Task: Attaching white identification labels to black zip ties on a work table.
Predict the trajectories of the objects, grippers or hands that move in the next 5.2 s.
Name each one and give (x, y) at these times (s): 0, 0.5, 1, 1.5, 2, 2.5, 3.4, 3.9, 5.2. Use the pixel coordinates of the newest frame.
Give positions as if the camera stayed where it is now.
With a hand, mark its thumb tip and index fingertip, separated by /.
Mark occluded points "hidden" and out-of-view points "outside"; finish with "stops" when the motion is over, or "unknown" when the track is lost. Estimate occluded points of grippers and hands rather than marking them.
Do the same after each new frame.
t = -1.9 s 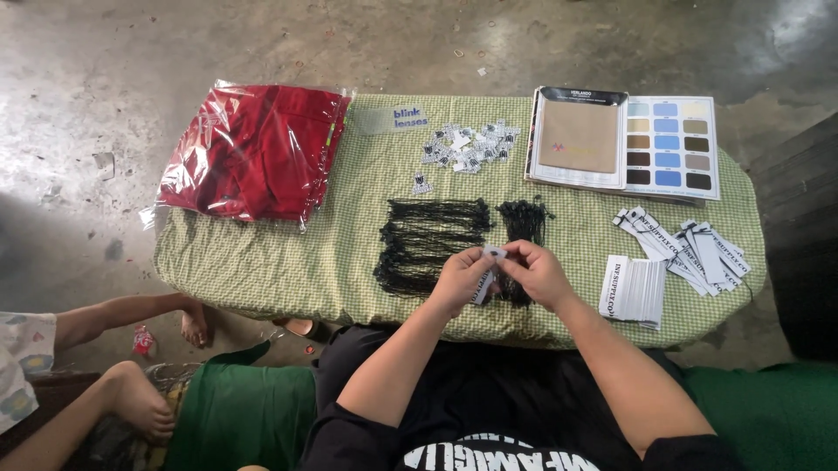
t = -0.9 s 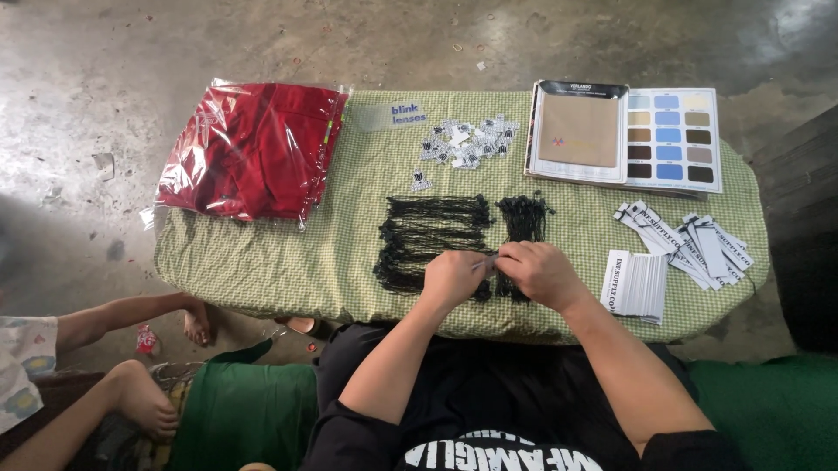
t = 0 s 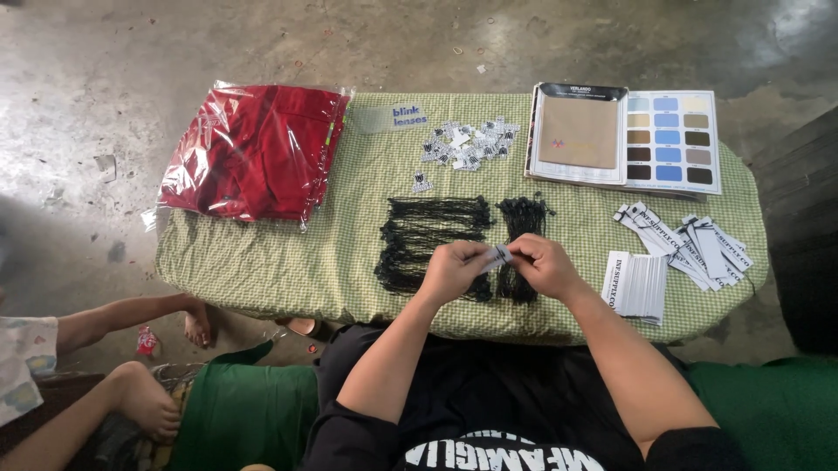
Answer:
white printed label with black tie: (495, 258) (482, 254) (493, 287) (495, 263) (481, 254) (488, 274) (495, 270) (493, 265) (486, 255)
left hand: (492, 259)/(492, 253) (481, 256)/(480, 249) (493, 286)/(497, 281) (494, 261)/(495, 253) (482, 253)/(479, 247) (491, 273)/(495, 267) (515, 289)/(496, 263) (507, 269)/(500, 259) (497, 256)/(495, 253)
right hand: (506, 256)/(503, 257) (502, 267)/(503, 267) (506, 261)/(506, 263) (510, 257)/(508, 259) (502, 265)/(505, 263) (500, 276)/(498, 272) (507, 259)/(503, 254) stops

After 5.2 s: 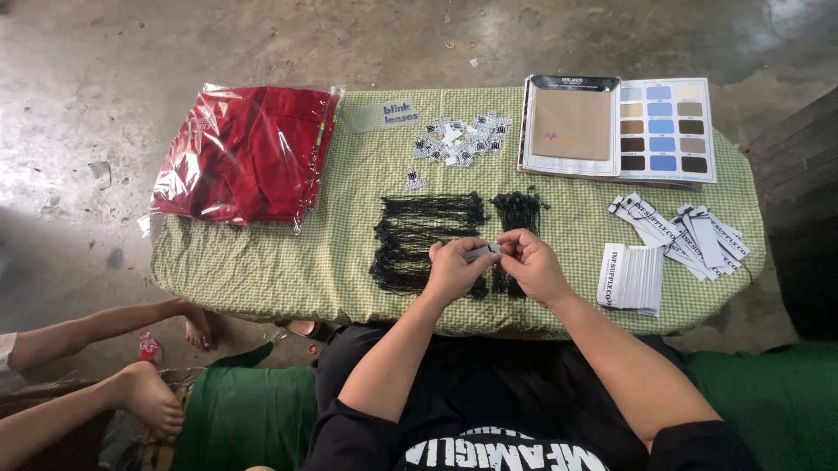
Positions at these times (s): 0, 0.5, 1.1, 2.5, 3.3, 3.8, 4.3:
black string tie: hidden hidden hidden (548, 205) (520, 232) (517, 234) (540, 224)
left hand: (491, 254)/(488, 250) (490, 253)/(496, 251) (476, 243)/(485, 235) (481, 250)/(482, 237) (496, 260)/(495, 239) (485, 253)/(493, 250) (485, 256)/(487, 257)
right hand: (498, 259)/(497, 240) (500, 251)/(506, 234) (485, 270)/(492, 261) (556, 213)/(549, 203) (542, 215)/(541, 219) (548, 216)/(543, 218) (588, 203)/(585, 205)

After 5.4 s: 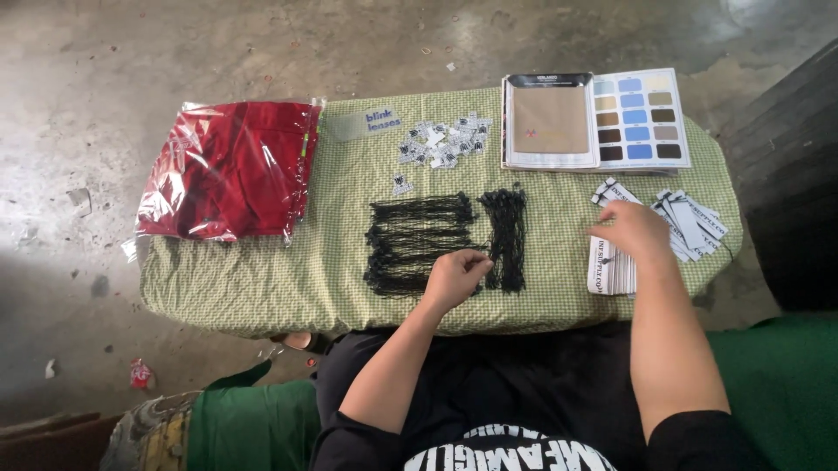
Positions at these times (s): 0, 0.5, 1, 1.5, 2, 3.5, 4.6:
black string tie: (540, 245) (541, 247) (540, 249) (526, 262) (507, 259) (479, 247) (498, 236)
white printed label: (598, 266) (589, 260) (588, 263) (531, 266) (471, 271) (483, 272) (466, 257)
left hand: (485, 265)/(487, 265) (483, 266)/(483, 263) (484, 263)/(484, 261) (484, 265)/(486, 259) (475, 257)/(476, 249) (473, 252)/(479, 248) (473, 247)/(475, 240)
right hand: (586, 229)/(602, 221) (596, 232)/(605, 242) (587, 242)/(606, 235) (542, 251)/(543, 246) (499, 240)/(496, 246) (481, 247)/(484, 245) (510, 223)/(511, 228)

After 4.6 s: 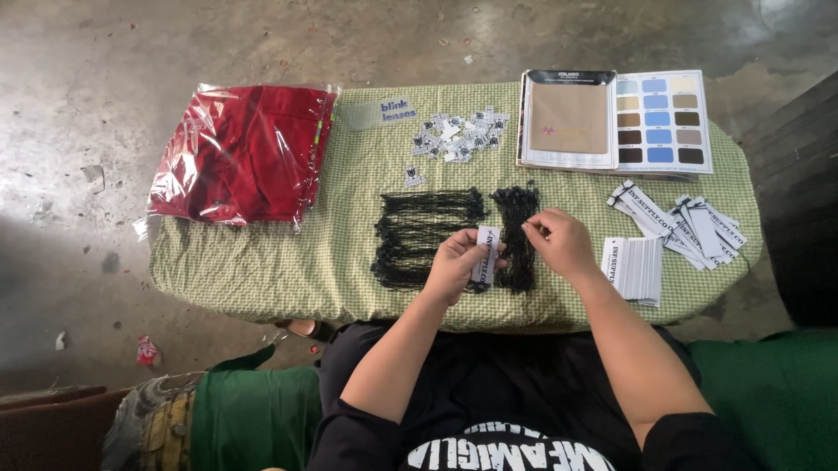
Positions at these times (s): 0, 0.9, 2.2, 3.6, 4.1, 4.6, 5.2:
black string tie: (513, 234) (499, 239) stops
right hand: (526, 222)/(527, 227) (508, 240)/(499, 220) (505, 240)/(503, 242) (502, 243)/(505, 255) stops

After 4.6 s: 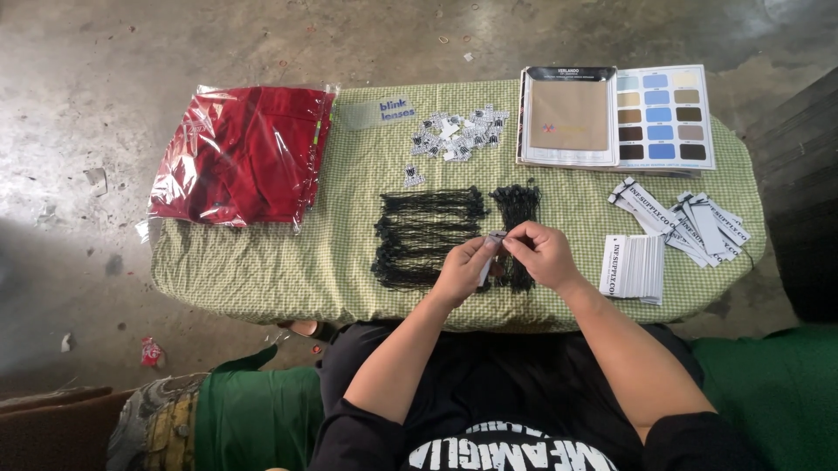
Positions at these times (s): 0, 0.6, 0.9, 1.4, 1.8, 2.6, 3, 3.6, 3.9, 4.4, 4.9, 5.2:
white printed label: (488, 259) (486, 256) (494, 248) (494, 264) (491, 258) (488, 246) (496, 244) (487, 255) (489, 256) (491, 264) stops
left hand: (494, 240)/(505, 240) (494, 244)/(488, 238) (505, 261)/(487, 231) (496, 254)/(503, 240) (492, 248)/(502, 239) (500, 253)/(488, 221) (498, 253)/(495, 229) (480, 239)/(493, 234) (484, 239)/(495, 235) (497, 245)/(506, 239) (487, 244)/(495, 241) (485, 245)/(495, 246)

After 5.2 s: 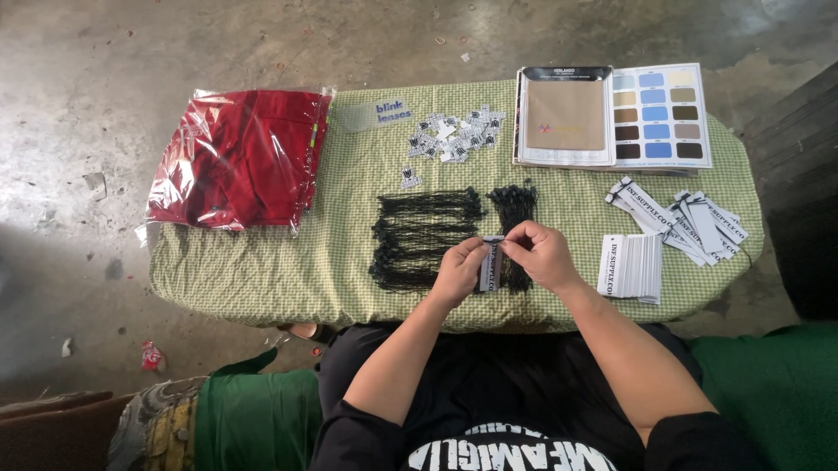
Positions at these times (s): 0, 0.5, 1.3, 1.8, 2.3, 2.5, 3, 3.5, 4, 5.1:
black string tie: (494, 239) (493, 243) (491, 242) (471, 229) (563, 193) (635, 179) hidden hidden hidden hidden
white printed label: (490, 264) (486, 268) (489, 267) (488, 245) (579, 204) (652, 195) (654, 205) (647, 200) stops
white printed label: (608, 264) (608, 264) (608, 264) (608, 264) (608, 264) (608, 264) (608, 264) (608, 264) (613, 266) (482, 260)
left hand: (483, 246)/(493, 247) (488, 239)/(497, 257) (491, 248)/(493, 256) (471, 235)/(477, 231) (476, 237)/(468, 220) (473, 235)/(471, 221) (471, 234)/(474, 226) (471, 237)/(472, 226) (469, 236)/(472, 227) (487, 253)/(491, 243)
right hand: (503, 242)/(505, 243) (503, 240)/(500, 244) (503, 239)/(501, 231) (486, 261)/(501, 250) (578, 226)/(585, 211) (652, 208)/(663, 197) (660, 207)/(677, 195) (613, 251)/(623, 240) (624, 232)/(633, 251) (531, 212)/(521, 200)

